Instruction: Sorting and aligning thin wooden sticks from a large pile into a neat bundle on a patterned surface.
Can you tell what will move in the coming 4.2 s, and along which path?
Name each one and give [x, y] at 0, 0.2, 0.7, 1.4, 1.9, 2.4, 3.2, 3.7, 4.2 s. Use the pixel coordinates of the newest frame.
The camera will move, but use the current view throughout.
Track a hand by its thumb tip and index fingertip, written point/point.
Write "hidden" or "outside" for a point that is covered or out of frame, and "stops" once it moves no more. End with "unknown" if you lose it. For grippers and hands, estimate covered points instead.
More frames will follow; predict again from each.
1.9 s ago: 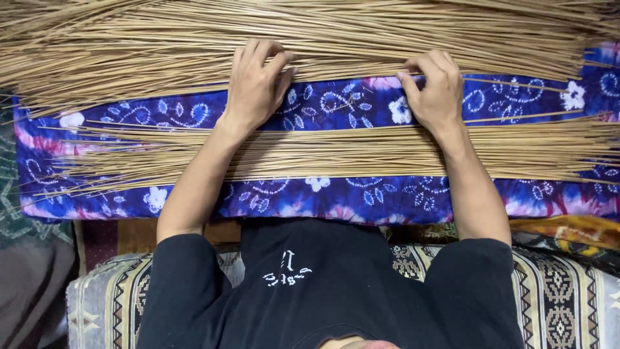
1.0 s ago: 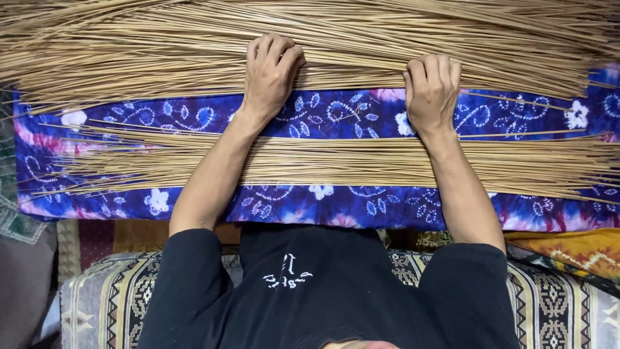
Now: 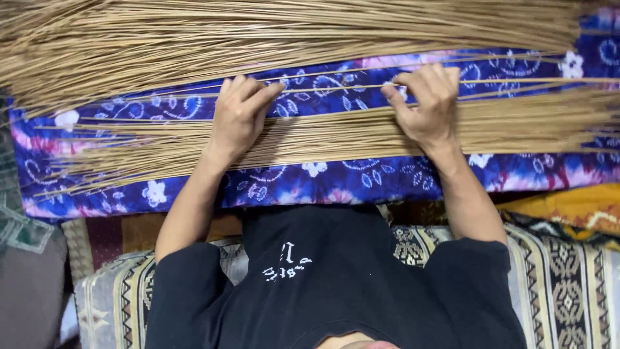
thin wooden stick: [337, 88] [337, 106] [335, 115] hidden hidden hidden hidden hidden hidden
thin wooden stick: [339, 71] [339, 71] [339, 71] [339, 75] [323, 79] [337, 95] hidden hidden hidden
left hand: [274, 94]/[281, 85] [288, 112]/[293, 104] [294, 121]/[294, 112] [276, 80]/[271, 77] [273, 81]/[267, 77] [280, 97]/[274, 92] [297, 85]/[291, 75] [293, 75]/[284, 53] [284, 68]/[281, 53]
right hand: [382, 89]/[396, 87] [371, 104]/[382, 98] [370, 115]/[380, 109] [375, 71]/[381, 70] [369, 74]/[378, 77] [395, 95]/[397, 94] [416, 51]/[420, 50] [412, 49]/[415, 43] [408, 49]/[410, 50]

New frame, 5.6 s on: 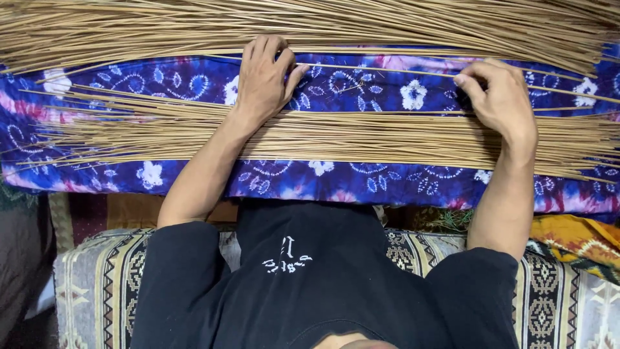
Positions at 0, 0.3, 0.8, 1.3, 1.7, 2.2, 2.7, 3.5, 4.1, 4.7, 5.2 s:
thin wooden stick: [378, 69] [372, 73] [362, 109] [359, 115] hidden hidden hidden hidden hidden hidden hidden
thin wooden stick: hidden hidden hidden hidden hidden [361, 28] [362, 75] hidden hidden hidden hidden
thin wooden stick: hidden hidden hidden hidden hidden hidden hidden hidden [355, 46] [348, 53] [348, 57]
left hand: [309, 66]/[289, 65] [308, 66]/[287, 62] [308, 112]/[309, 103] [299, 117]/[297, 106] [304, 22]/[297, 12] [298, 17]/[293, 10] [287, 64]/[301, 58] [313, 98]/[310, 85] [297, 47]/[297, 39] [296, 54]/[291, 56] [294, 59]/[291, 61]
right hand: [458, 77]/[460, 78] [450, 89]/[451, 87] [405, 112]/[405, 112] [400, 115]/[404, 109] [408, 34]/[415, 33] [417, 34]/[421, 35] [416, 81]/[418, 82] [414, 82]/[412, 79] [407, 50]/[410, 48] [404, 59]/[402, 61] [406, 57]/[401, 61]

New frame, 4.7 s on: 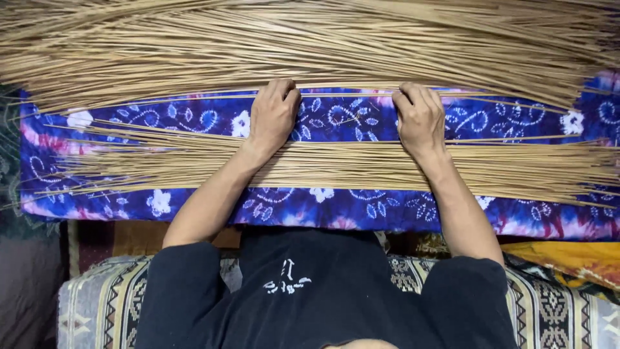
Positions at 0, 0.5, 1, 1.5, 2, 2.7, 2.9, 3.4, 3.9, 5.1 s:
thin wooden stick: [346, 94] [346, 97] [346, 103] [347, 102] [362, 104] [352, 156] hidden hidden hidden hidden
thin wooden stick: hidden hidden hidden hidden hidden hidden hidden [365, 94] [361, 94] [352, 151]
left hand: [299, 96]/[295, 97] [297, 100]/[295, 101] [295, 111]/[298, 104] [293, 101]/[293, 96] [294, 102]/[281, 99] [294, 157]/[295, 155] [296, 157]/[300, 154] [304, 89]/[300, 75] [311, 67]/[303, 58] [295, 141]/[301, 138]
right hand: [397, 99]/[395, 100] [398, 98]/[394, 100] [395, 105]/[397, 102] [407, 108]/[398, 105] [420, 108]/[417, 107] [408, 167]/[410, 159] [418, 167]/[427, 153] [422, 98]/[430, 95] [415, 89]/[420, 91] [404, 157]/[414, 151]

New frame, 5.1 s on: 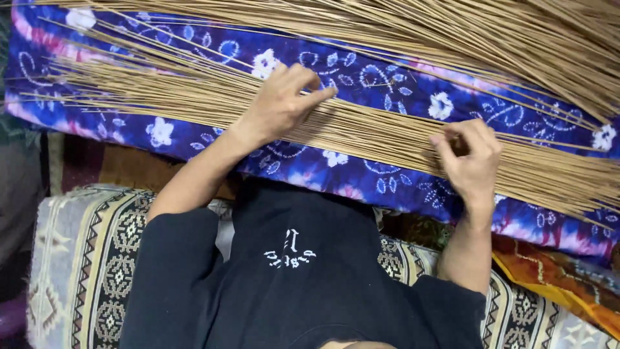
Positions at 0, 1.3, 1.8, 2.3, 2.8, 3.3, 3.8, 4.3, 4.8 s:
thin wooden stick: hidden [384, 66] [393, 70] [392, 95] hidden hidden hidden hidden hidden
thin wooden stick: hidden hidden hidden hidden [382, 51] [384, 44] [380, 64] [383, 72] [378, 109]
left hand: [325, 92]/[333, 90] [331, 47]/[324, 43] [336, 54]/[329, 43] [318, 67]/[334, 67] [326, 70]/[322, 56] [327, 43]/[324, 36] [327, 52]/[318, 45] [328, 55]/[318, 46] [320, 84]/[317, 80]
right hand: [433, 135]/[444, 132] [428, 81]/[435, 77] [440, 83]/[441, 88] [454, 116]/[459, 119] [434, 105]/[439, 100] [432, 60]/[438, 57] [427, 79]/[440, 76] [435, 87]/[442, 92] [435, 127]/[436, 125]

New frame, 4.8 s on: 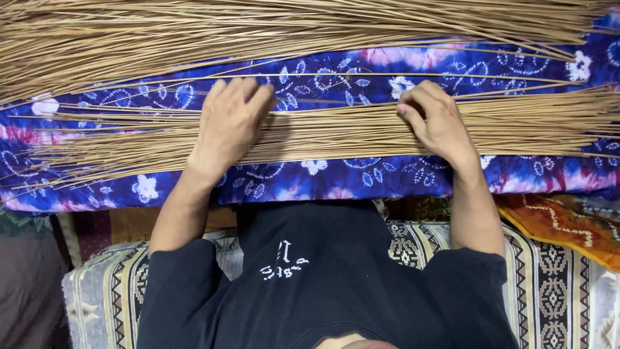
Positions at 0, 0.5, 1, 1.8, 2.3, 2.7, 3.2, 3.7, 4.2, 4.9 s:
thin wooden stick: [339, 74] [339, 74] [331, 71] [331, 76] [345, 104] hidden hidden hidden hidden hidden
thin wooden stick: hidden hidden hidden hidden hidden hidden hidden [341, 18] [345, 59] [334, 111]
left hand: [271, 103]/[267, 99] [268, 86]/[259, 83] [267, 74]/[261, 68] [258, 73]/[257, 73] [273, 114]/[270, 116] [274, 109]/[271, 94] [277, 18]/[271, 11] [268, 16]/[263, 12] [254, 70]/[265, 57] [285, 121]/[283, 112]
right hand: [399, 108]/[400, 106] [401, 80]/[402, 78] [392, 70]/[399, 67] [398, 70]/[399, 75] [415, 101]/[420, 105] [401, 93]/[412, 93] [405, 23]/[412, 19] [412, 26]/[414, 25] [431, 63]/[432, 61] [377, 116]/[383, 110]

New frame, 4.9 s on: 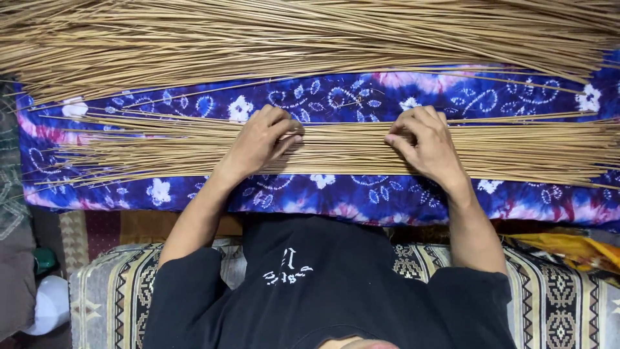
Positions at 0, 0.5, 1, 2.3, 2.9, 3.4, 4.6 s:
thin wooden stick: hidden hidden [369, 31] [366, 56] [341, 128] hidden hidden
left hand: [299, 138]/[298, 130] [319, 29]/[314, 15] [311, 26]/[306, 9] [286, 57]/[296, 51] [299, 135]/[298, 127] [301, 7]/outside [300, 128]/[306, 120]
right hand: [388, 138]/[394, 133] [432, 32]/[435, 31] [430, 28]/[434, 30] [431, 54]/[450, 58] [377, 134]/[384, 131] [415, 35]/[420, 30] [375, 124]/[382, 118]

